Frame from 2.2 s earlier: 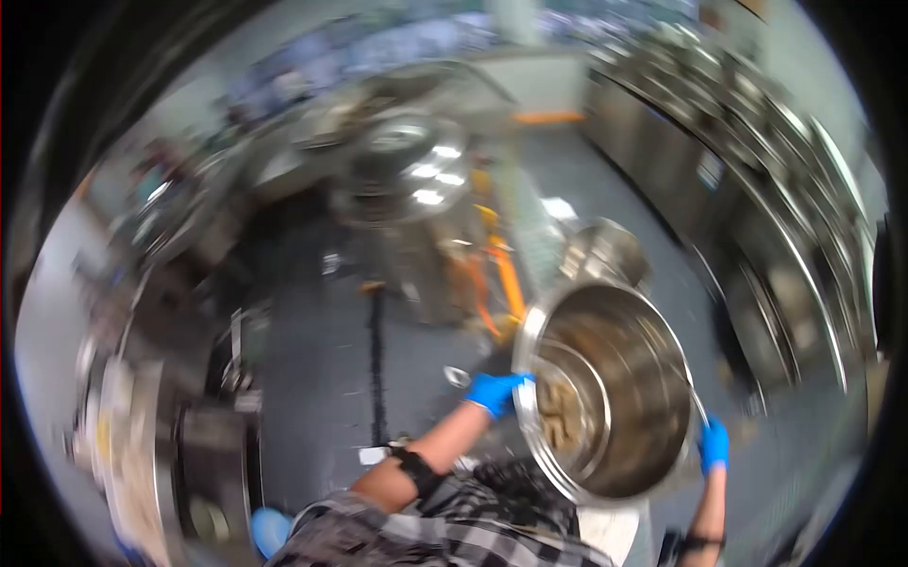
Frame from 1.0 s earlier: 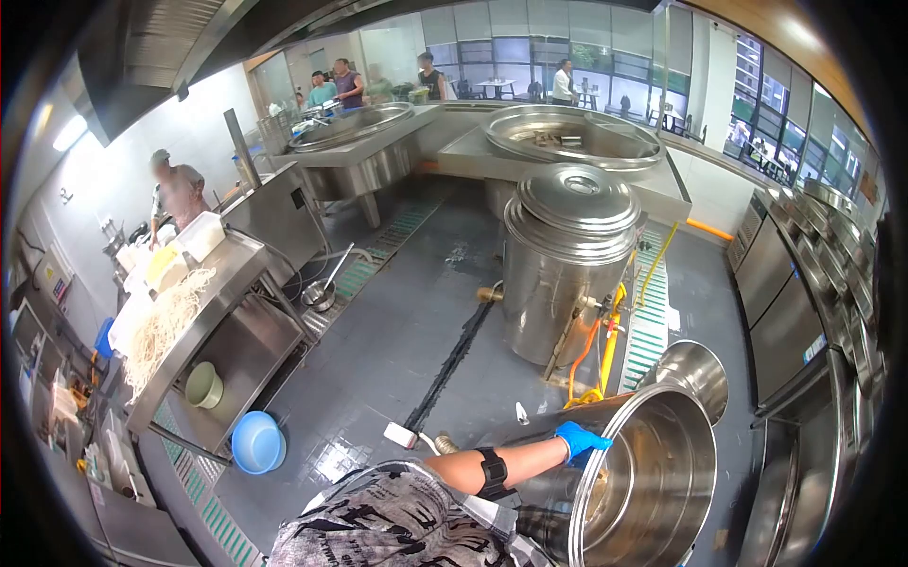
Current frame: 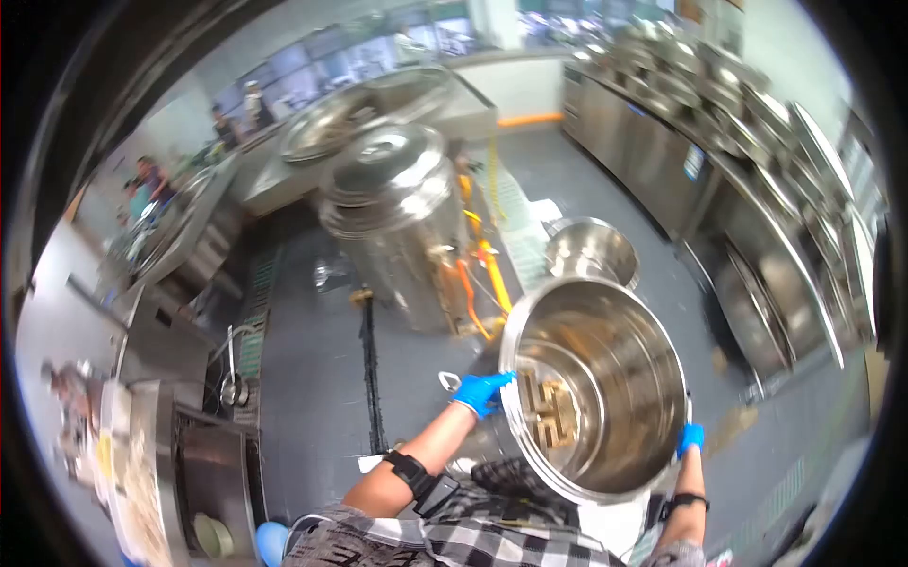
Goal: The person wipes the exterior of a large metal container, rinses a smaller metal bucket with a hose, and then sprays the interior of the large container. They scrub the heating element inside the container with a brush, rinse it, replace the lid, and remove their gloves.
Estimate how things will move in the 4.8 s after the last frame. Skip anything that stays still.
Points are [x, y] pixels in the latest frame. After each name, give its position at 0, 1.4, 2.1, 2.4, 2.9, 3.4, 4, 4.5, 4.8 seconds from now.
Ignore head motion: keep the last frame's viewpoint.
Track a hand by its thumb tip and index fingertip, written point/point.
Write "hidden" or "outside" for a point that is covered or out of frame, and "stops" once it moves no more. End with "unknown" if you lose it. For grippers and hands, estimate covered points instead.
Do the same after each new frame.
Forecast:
large steel boiler pot: [585, 393] [516, 410] [466, 421] [437, 419] stops
hose with metal spray nozzle: [688, 408] [661, 429] [650, 418] [673, 398] [672, 371] [643, 361] [638, 343] [651, 309] [655, 295]
left hand: [512, 373]/[513, 378] [409, 381]/[418, 381] [332, 400]/[340, 404] [331, 371]/[329, 364] [621, 430]/[622, 423] [567, 414]/[571, 422] [567, 423]/[558, 429] [608, 303]/[600, 297] [610, 299]/[604, 294]
right hand: [680, 432]/[680, 434] [661, 447]/[654, 445] [650, 439]/[644, 440] [675, 416]/[671, 418] [681, 380]/[674, 386] [658, 370]/[653, 373] [648, 354]/[642, 356] [659, 316]/[652, 318] [666, 298]/[660, 303]

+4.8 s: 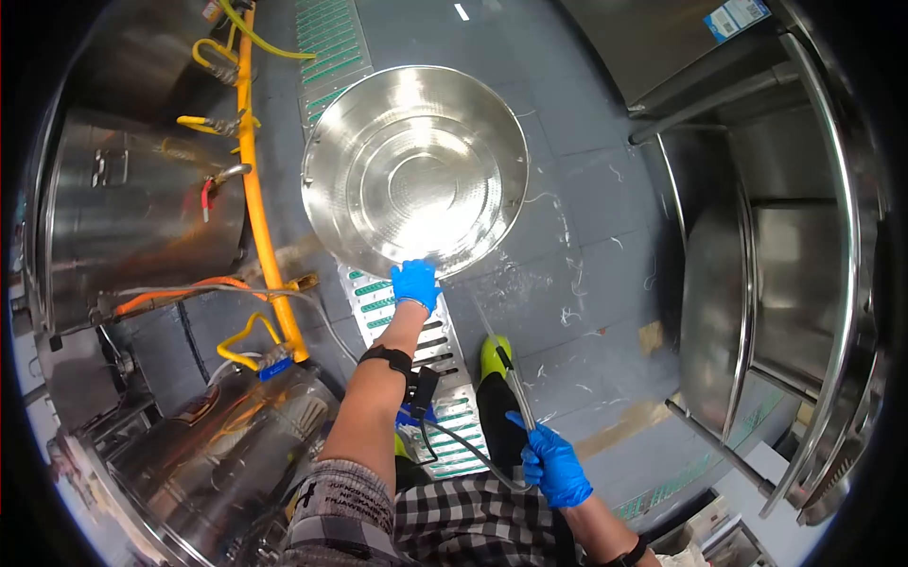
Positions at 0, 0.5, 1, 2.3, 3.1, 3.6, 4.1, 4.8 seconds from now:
perforated steel basket: [416, 172] [417, 143] [409, 213] [323, 227] [414, 138] [358, 121] hidden hidden
hose with metal spray nozzle: [518, 390] [581, 372] [617, 365] [517, 333] [515, 358] [626, 339] hidden hidden
left hand: [440, 288]/[428, 271] [458, 199]/[440, 206] [308, 201]/[322, 218] [234, 304]/[253, 295] [399, 167]/[398, 153] [176, 499]/[150, 464] unknown
right hand: [533, 432]/[518, 421] [603, 428]/[586, 410] [652, 426]/[635, 409] [564, 376]/[554, 363] [546, 403]/[529, 407] [657, 432]/[631, 431] unknown

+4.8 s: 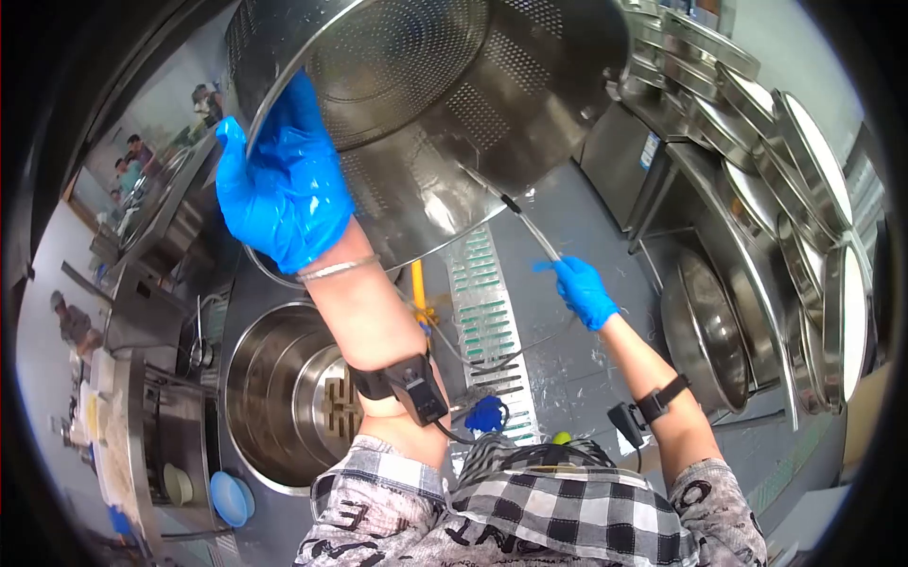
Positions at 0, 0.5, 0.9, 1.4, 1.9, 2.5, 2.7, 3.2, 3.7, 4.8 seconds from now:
perforated steel basket: [426, 99] [244, 285] [245, 379] [246, 382] [271, 371] [422, 225] [472, 216] [524, 236] [536, 234] [564, 261]
hose with metal spray nozzle: [533, 231] [572, 315] [537, 316] [551, 320] [569, 326] [593, 305] [570, 311] [519, 366] [528, 372] [602, 277]
left hand: [223, 141]/[230, 96] [127, 288]/[128, 266] [171, 442]/[162, 414] [256, 493]/[243, 478] [251, 464]/[227, 430] [299, 290]/[301, 244] [362, 235]/[366, 206] [457, 211]/[462, 199] [470, 203]/[477, 188] [505, 234]/[513, 224]
right hand: [557, 265]/[544, 269] [591, 331]/[583, 340] [559, 328]/[553, 337] [573, 331]/[567, 340] [590, 338]/[584, 346] [626, 328]/[615, 331] [597, 328]/[589, 333] [543, 386]/[543, 385] [552, 389]/[550, 389] [603, 301]/[596, 306]

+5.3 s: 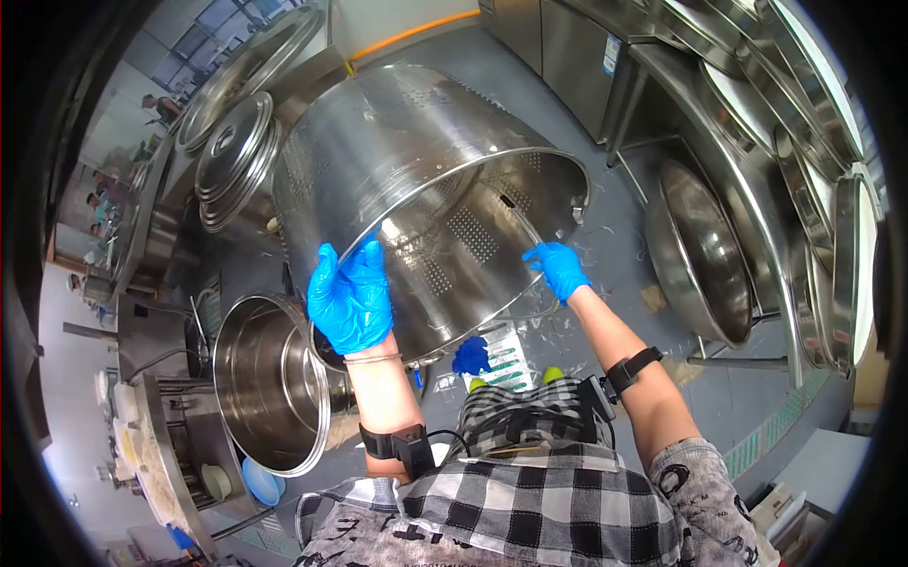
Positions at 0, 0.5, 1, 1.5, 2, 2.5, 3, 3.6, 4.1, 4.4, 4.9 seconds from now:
perforated steel basket: [426, 210] [414, 163] [387, 105] [272, 137] [212, 345] [237, 396] [238, 397] [243, 386] [285, 383] stops
hose with metal spray nozzle: [524, 223] [519, 224] [477, 293] [401, 154] [361, 300] [467, 269] [464, 279] [462, 284] [457, 287] [370, 307] [285, 340]
left hand: [318, 260]/[326, 233] [287, 313]/[293, 260] [228, 377]/[210, 318] [77, 386]/[63, 320] [89, 372]/[91, 349] [134, 349]/[139, 349] [239, 357]/[247, 365] [291, 459]/[293, 458] [307, 437]/[293, 414] [427, 385]/[405, 353] [409, 351]/[426, 361]
right hand: [538, 248]/[528, 257] [524, 251]/[516, 254] [507, 168]/[499, 169] [428, 186]/[412, 193] [393, 301]/[402, 303] [494, 278]/[496, 286] [489, 289]/[491, 297] [487, 293]/[488, 303] [484, 295]/[485, 304] [387, 309]/[393, 323] [282, 354]/[294, 361]

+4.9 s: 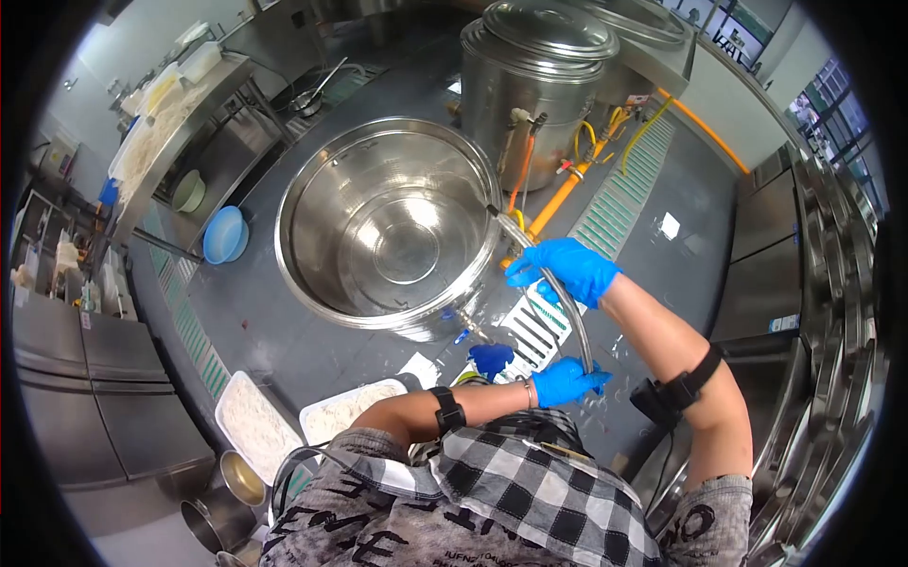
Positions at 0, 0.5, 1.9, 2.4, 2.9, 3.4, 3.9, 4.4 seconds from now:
hose with metal spray nozzle: [522, 241] [476, 256] [368, 312] [362, 296] [356, 292] [425, 332] [391, 341] [391, 341]
left hand: [609, 380]/[594, 391] [460, 214]/[498, 244] [240, 281]/[252, 278] [256, 224]/[262, 224] [239, 217]/[246, 218] [223, 182]/[227, 183] [284, 104]/[289, 105] [369, 35]/[373, 39]
right hand: [524, 256]/[514, 269] [556, 300]/[532, 304] [433, 298]/[429, 281] [422, 304]/[424, 301] [421, 286]/[430, 270] [392, 266]/[405, 247] [309, 253]/[321, 240] [307, 259]/[325, 242]

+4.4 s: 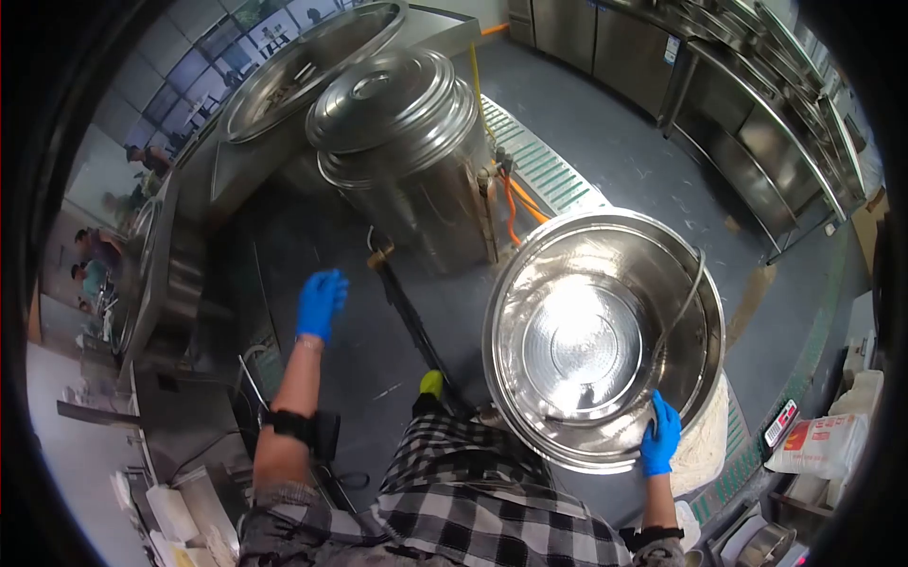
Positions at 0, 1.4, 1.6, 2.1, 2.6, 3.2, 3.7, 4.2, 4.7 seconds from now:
round steel lid: [379, 96] [391, 107] [397, 118] [469, 159] [612, 325] [620, 361] [572, 499] [572, 499] hidden
left hand: [335, 274]/[339, 274] [378, 94]/[376, 93] [383, 103]/[380, 106] [463, 125]/[451, 132] [633, 303]/[626, 284] [644, 341]/[649, 314] outside outside outside
right hand: [658, 424]/[659, 396] [521, 377]/[537, 359] [519, 380]/[537, 364] [522, 381]/[540, 366] [415, 513]/[430, 511] [371, 535]/[374, 533] outside outside outside

